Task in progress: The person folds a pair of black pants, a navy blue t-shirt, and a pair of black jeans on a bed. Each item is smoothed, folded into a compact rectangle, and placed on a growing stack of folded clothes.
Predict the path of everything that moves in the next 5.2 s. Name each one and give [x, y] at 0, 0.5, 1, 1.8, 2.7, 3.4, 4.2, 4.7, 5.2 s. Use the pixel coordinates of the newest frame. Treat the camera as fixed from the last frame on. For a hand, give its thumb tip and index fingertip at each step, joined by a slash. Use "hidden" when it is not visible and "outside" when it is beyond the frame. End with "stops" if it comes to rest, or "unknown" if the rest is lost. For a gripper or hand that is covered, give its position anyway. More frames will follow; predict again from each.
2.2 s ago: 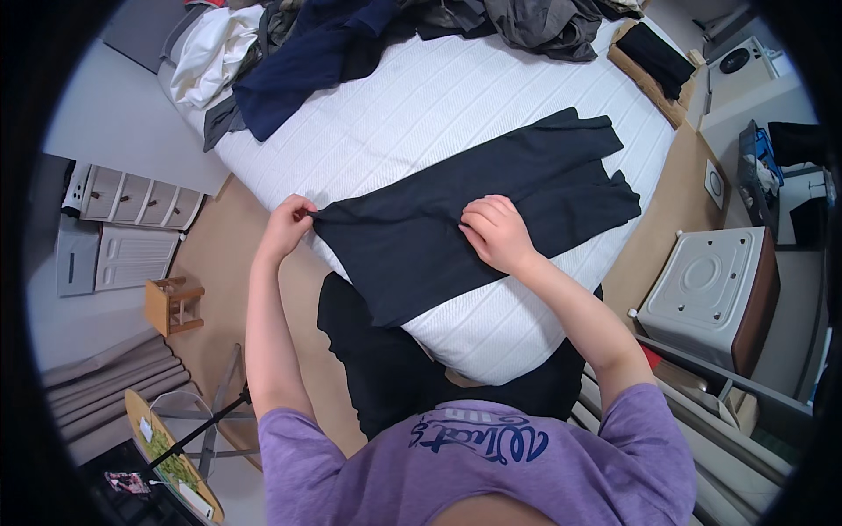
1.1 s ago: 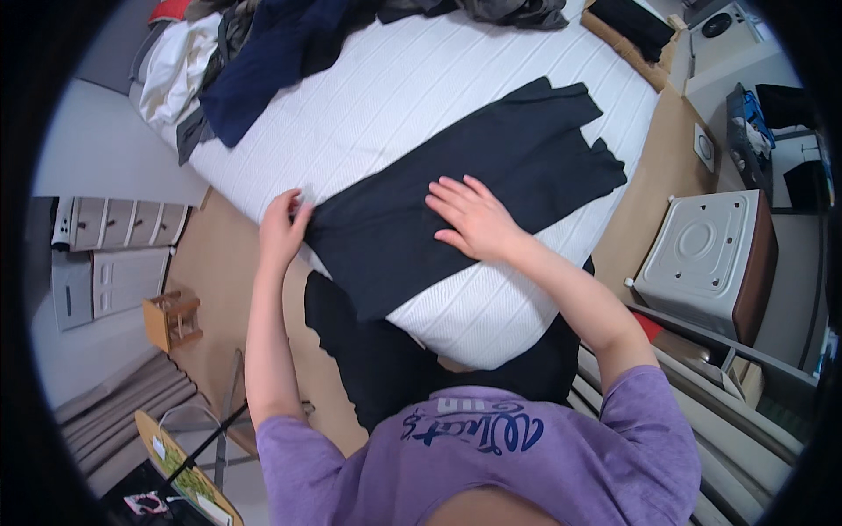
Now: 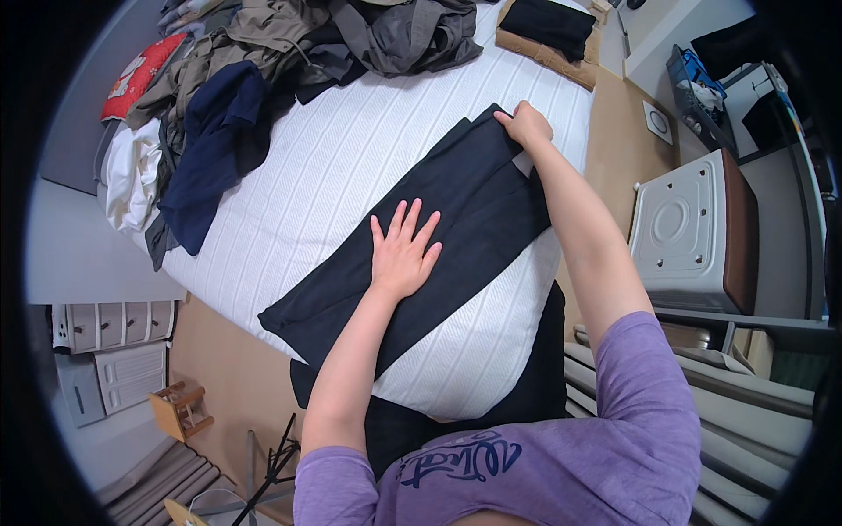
black pants: [418, 243] [416, 252] [419, 234] [411, 246] [403, 260] [395, 264] [391, 320] [431, 255] [433, 254]
left hand: [438, 246]/[434, 212] [436, 244]/[433, 211] [443, 250]/[442, 214] [452, 312]/[448, 276] [320, 349]/[320, 343] [270, 312]/[261, 310] [250, 351]/[254, 339] [423, 160]/[416, 147] [388, 240]/[370, 230]
right hand: [494, 116]/[516, 114] [477, 157]/[472, 150] [536, 161]/[548, 171] [539, 148]/[554, 156] [436, 256]/[435, 217] [358, 392]/[335, 378] [373, 408]/[367, 400] [515, 239]/[509, 236] [493, 290]/[491, 303]

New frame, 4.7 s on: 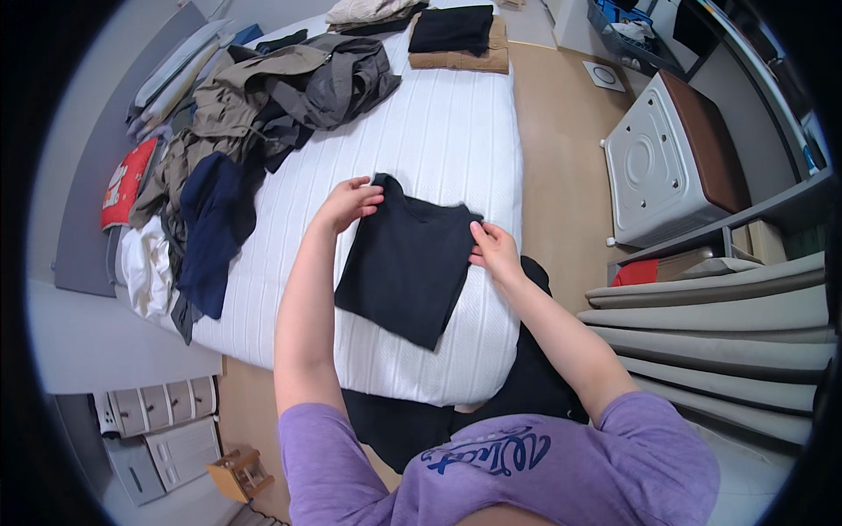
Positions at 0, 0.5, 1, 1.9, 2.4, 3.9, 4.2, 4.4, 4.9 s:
black pants: [408, 263] [413, 264] [414, 293] [385, 247] [398, 272] [406, 275] [409, 278] [405, 277] [470, 260]
left hand: [375, 187]/[370, 179] [369, 262]/[355, 259] [364, 328]/[371, 329] [379, 317]/[374, 309] [375, 301]/[347, 289] [311, 263]/[312, 263] [322, 275]/[320, 284] [383, 327]/[380, 327] [376, 239]/[391, 245]
right hand: [471, 225]/[470, 225] [469, 275]/[474, 289] [463, 320]/[470, 291] [460, 265]/[452, 246] [428, 256]/[426, 225] [393, 178]/[394, 183] [406, 185]/[422, 183] [444, 262]/[462, 257] [515, 151]/[497, 156]

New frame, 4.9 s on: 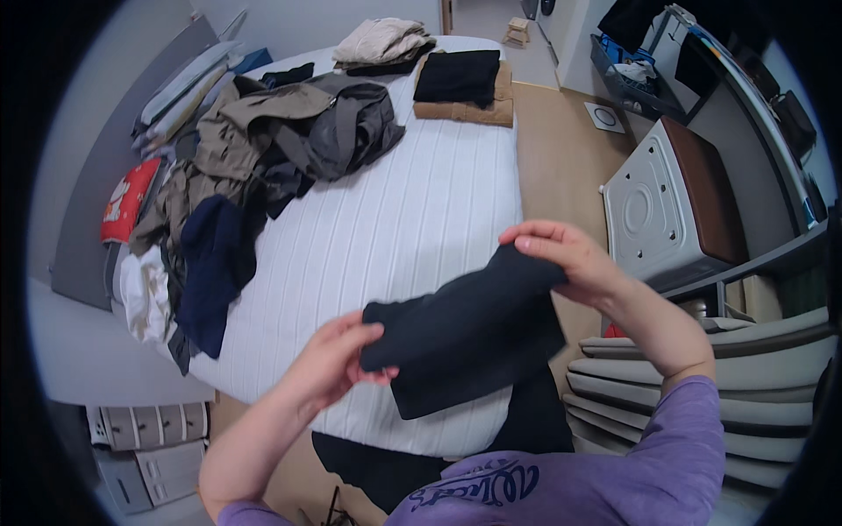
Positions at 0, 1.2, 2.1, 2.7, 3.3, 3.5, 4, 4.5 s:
black pants: [467, 335] [463, 83] stops
navy blue t-shirt: [214, 270] [214, 270] [212, 270] [384, 395] [326, 428] [349, 389] [374, 367] [353, 422]
left hand: [379, 324]/[393, 325] [375, 327]/[368, 306] [234, 297]/[221, 282] [462, 480]/[454, 474] [181, 462]/[171, 456] [203, 404]/[187, 394] [381, 430]/[369, 422] [421, 432]/[421, 426]
right hand: [517, 239]/[499, 241] [435, 339]/[426, 317] [437, 339]/[426, 321] [424, 325]/[414, 306] [404, 280]/[426, 277] [441, 264]/[450, 262] [504, 314]/[499, 303] [451, 469]/[446, 460]

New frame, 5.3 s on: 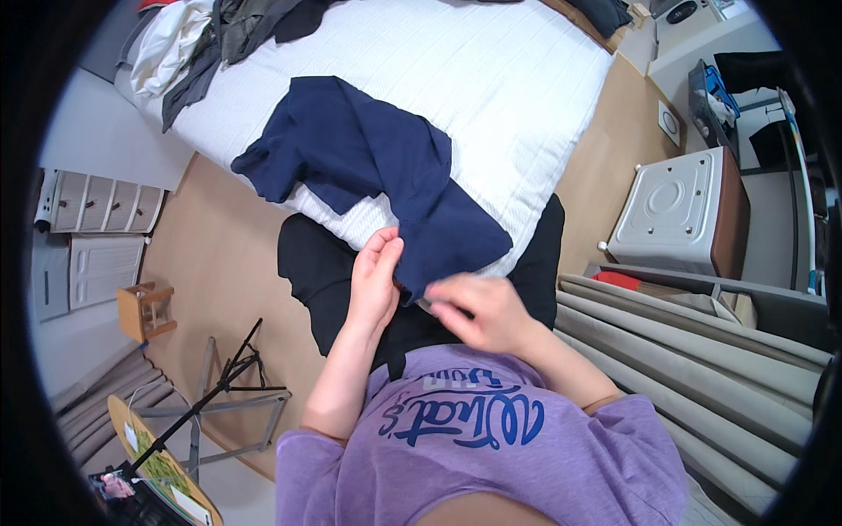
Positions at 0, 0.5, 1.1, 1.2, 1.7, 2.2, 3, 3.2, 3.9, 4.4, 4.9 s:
navy blue t-shirt: [382, 178] [418, 155] [637, 67] [631, 73] outside [459, 186] [463, 179] [483, 147] [760, 78] [552, 95] [423, 102]
left hand: [402, 238]/[408, 229] [369, 251]/[345, 203] [564, 316]/[565, 214] [578, 292]/[578, 215] unknown
right hand: [440, 305]/[432, 284] [655, 148]/[633, 80] unknown

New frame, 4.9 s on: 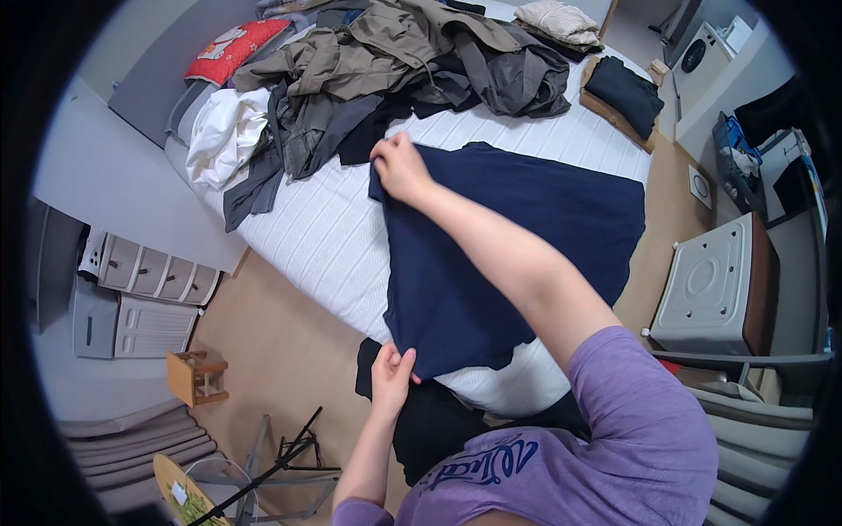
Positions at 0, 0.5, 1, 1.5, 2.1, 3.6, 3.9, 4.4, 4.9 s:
navy blue t-shirt: [493, 250] [478, 268] [486, 268] [478, 272] [466, 266] [479, 258] [475, 270] [487, 269] [475, 248]
left hand: [412, 351]/[411, 350] [353, 362]/[343, 356] [418, 175]/[413, 146] [364, 175]/[353, 161] [510, 306]/[512, 281] [499, 292]/[500, 282] [501, 373]/[503, 357] [386, 178]/[367, 174] [351, 180]/[340, 167]
right hand: [376, 160]/[375, 156] [411, 278]/[395, 246] [497, 307]/[491, 281] [574, 200]/[579, 188] [580, 242]/[576, 235] [605, 144]/[604, 150] [586, 134]/[591, 141] [577, 157]/[573, 145] [558, 141]/[562, 132]

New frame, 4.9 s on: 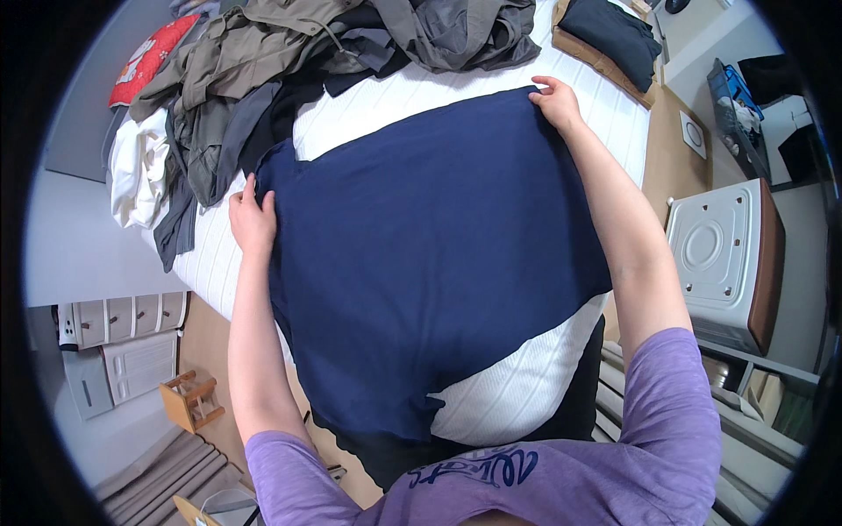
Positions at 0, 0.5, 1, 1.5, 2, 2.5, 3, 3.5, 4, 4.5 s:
navy blue t-shirt: [428, 250] [430, 265] [423, 273] [399, 267] [443, 296] [474, 298] [511, 270] [493, 286] [494, 288] [486, 280]
left hand: [266, 192]/[251, 179] [421, 430]/[411, 404] [266, 385]/[270, 374] [173, 335]/[186, 320] [307, 391]/[306, 379] [548, 166]/[533, 151] [541, 85]/[534, 82] [496, 147]/[486, 142] [560, 149]/[551, 141] [540, 188]/[538, 147]
right hand: [527, 96]/[532, 83] [605, 248]/[607, 217] [632, 243]/[636, 217] [659, 196]/[666, 169] [594, 330]/[594, 315] [588, 364]/[590, 346] [595, 368]/[611, 337] [604, 365]/[596, 365] [593, 376]/[598, 377] [607, 348]/[614, 329]

